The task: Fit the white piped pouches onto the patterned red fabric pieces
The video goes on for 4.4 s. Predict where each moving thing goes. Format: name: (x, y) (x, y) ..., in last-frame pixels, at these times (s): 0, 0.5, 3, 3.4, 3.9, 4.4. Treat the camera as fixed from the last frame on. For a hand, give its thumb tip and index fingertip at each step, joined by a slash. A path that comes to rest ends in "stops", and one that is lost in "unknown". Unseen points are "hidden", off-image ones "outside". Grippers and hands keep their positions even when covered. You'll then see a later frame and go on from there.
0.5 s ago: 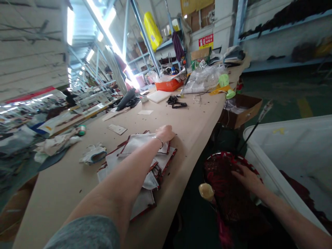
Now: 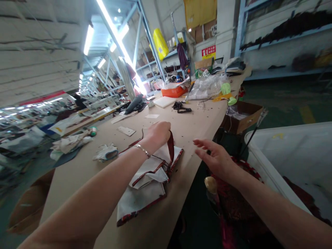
red patterned pouch with white lining: (162, 149) (152, 165) (210, 181) (209, 184) (226, 195) (243, 207)
left hand: (166, 134)/(168, 132) (140, 186)/(142, 191) (212, 206)/(201, 180) (196, 201)/(193, 205) (141, 187)/(142, 183) (140, 180)/(144, 178)
right hand: (196, 150)/(192, 143) (180, 172)/(173, 160) (213, 187)/(209, 192) (223, 188)/(219, 178) unknown

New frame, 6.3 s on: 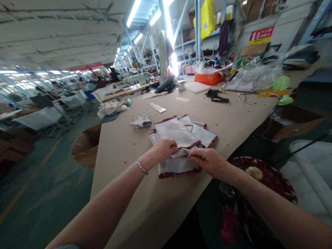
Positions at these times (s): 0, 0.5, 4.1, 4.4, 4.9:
red patterned pouch with white lining: (174, 133) (175, 133) hidden (272, 202) hidden
red patterned pouch with white lining: (183, 152) hidden (181, 142) (182, 140) (174, 146)
left hand: (177, 149)/(176, 150) (174, 145)/(176, 148) (180, 150)/(180, 153) (182, 146)/(179, 151) (177, 148)/(173, 136)
right hand: (191, 159)/(189, 161) (181, 145)/(177, 139) unknown

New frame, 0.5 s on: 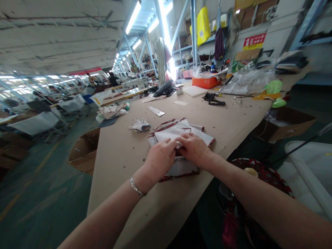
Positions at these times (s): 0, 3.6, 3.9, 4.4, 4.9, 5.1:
red patterned pouch with white lining: (174, 136) hidden (268, 202) hidden hidden hidden
red patterned pouch with white lining: hidden (179, 145) (180, 143) (173, 150) (169, 150) (170, 153)
left hand: (173, 149)/(175, 151) (179, 153)/(179, 156) (181, 149)/(178, 154) (175, 152)/(171, 140) (165, 165)/(166, 151) (161, 168)/(166, 153)

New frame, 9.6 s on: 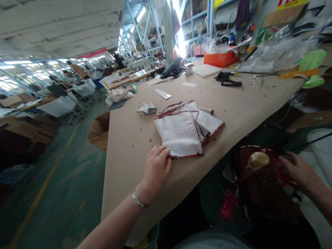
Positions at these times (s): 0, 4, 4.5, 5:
red patterned pouch with white lining: (182, 135) (245, 160) hidden hidden
left hand: (168, 156)/(172, 152) (243, 164)/(240, 160) (245, 160)/(240, 152) (176, 157)/(178, 152)
right hand: (282, 152)/(282, 148) (251, 168)/(246, 169) unknown

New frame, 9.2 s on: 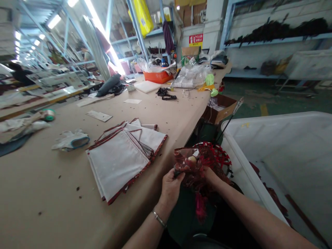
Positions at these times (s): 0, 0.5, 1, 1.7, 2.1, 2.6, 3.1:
red patterned pouch with white lining: (192, 166) (201, 141) (213, 168) (191, 197) hidden hidden hidden
red patterned pouch with white lining: (117, 163) (117, 163) (117, 163) (117, 163) (110, 162) (133, 166) (185, 176)
left hand: (184, 174)/(183, 168) (175, 173)/(175, 166) (114, 205)/(117, 193) (112, 201)/(118, 192) (107, 197)/(113, 193) (117, 209)/(127, 203) (190, 191)/(188, 196)
right hand: (196, 167)/(195, 169) (211, 135)/(205, 129) (211, 154)/(214, 153) (150, 211)/(140, 215) (113, 194)/(114, 189) (161, 170)/(149, 162) (203, 182)/(195, 187)

